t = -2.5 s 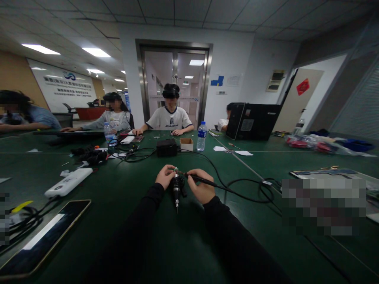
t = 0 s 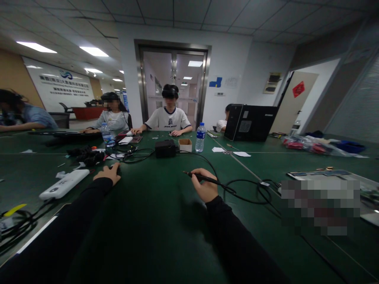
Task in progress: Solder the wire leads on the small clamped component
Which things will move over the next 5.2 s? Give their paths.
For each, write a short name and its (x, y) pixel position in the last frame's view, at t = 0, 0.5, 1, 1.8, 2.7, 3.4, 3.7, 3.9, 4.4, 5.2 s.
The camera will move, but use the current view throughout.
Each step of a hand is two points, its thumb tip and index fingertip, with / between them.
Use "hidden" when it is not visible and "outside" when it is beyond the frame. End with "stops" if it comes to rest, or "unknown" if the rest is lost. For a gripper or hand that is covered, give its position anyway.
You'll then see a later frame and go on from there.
black electric screwdriver with wire leads: (114, 168) (101, 170) hidden hidden hidden hidden hidden hidden hidden hidden
black electric screwdriver with wire leads: hidden hidden (105, 170) (163, 179) (179, 188) stops
left hand: (119, 175)/(119, 166) (105, 173)/(102, 164) (110, 172)/(103, 163) (167, 185)/(162, 169) (179, 169)/(171, 169) (177, 172)/(177, 168) stops

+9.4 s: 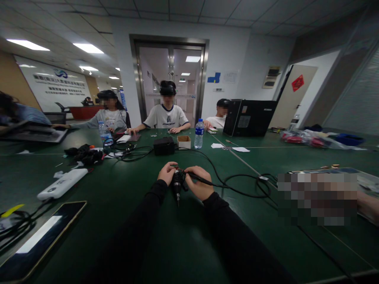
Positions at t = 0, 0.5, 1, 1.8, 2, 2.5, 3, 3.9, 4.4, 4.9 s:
black corded soldering iron: (200, 179) (200, 178) (203, 177) (208, 171) stops
black electric screwdriver with wire leads: (178, 183) (177, 183) (177, 183) (178, 177) (172, 176) (127, 167) (100, 169) hidden hidden hidden
black electric screwdriver with wire leads: hidden hidden hidden hidden hidden hidden hidden (96, 170) (156, 172) (175, 183)
left hand: (175, 171)/(177, 165) (175, 170)/(176, 165) (175, 169)/(176, 166) (190, 186)/(182, 166) (179, 186)/(177, 167) (131, 173)/(127, 160) (103, 171)/(97, 164) (98, 173)/(94, 166) (160, 178)/(155, 167) (183, 187)/(171, 171)
right hand: (189, 175)/(184, 175) (189, 174)/(186, 174) (192, 171)/(188, 171) (198, 166)/(194, 165) (198, 166)/(195, 166) (197, 167)/(194, 166) stops

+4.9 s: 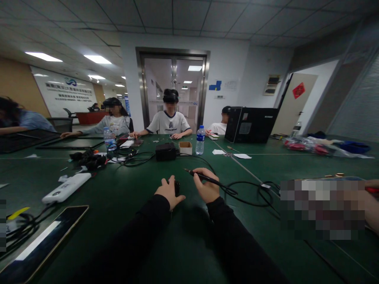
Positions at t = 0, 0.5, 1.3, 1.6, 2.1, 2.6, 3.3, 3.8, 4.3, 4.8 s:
black corded soldering iron: (207, 178) (205, 180) (197, 186) stops
left hand: (184, 194)/(173, 176) (173, 172)/(174, 179) (173, 176)/(172, 172) stops
right hand: (196, 174)/(193, 174) (194, 176)/(191, 175) (185, 181)/(181, 180) stops

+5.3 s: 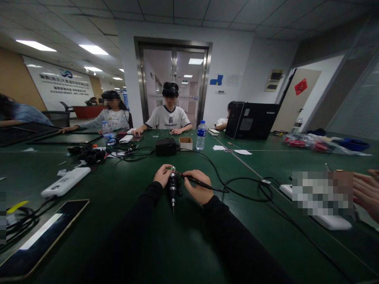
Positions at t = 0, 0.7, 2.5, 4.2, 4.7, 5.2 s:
black corded soldering iron: (198, 182) (205, 180) (205, 178) stops
black electric screwdriver with wire leads: hidden hidden (107, 169) (176, 188) stops
left hand: (173, 171)/(173, 168) (178, 172)/(171, 173) (112, 172)/(105, 164) unknown
right hand: (187, 178)/(183, 178) (194, 174)/(190, 173) stops

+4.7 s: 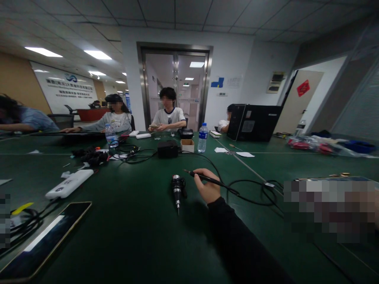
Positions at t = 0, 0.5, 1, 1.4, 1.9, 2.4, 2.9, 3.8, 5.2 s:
black corded soldering iron: (208, 178) (207, 178) (205, 179) (205, 180) (203, 181) (202, 184) (201, 184) (201, 183) (203, 182)
right hand: (197, 174)/(194, 174) (197, 174)/(194, 174) (195, 175)/(192, 175) (195, 175)/(191, 175) (193, 177)/(189, 176) stops

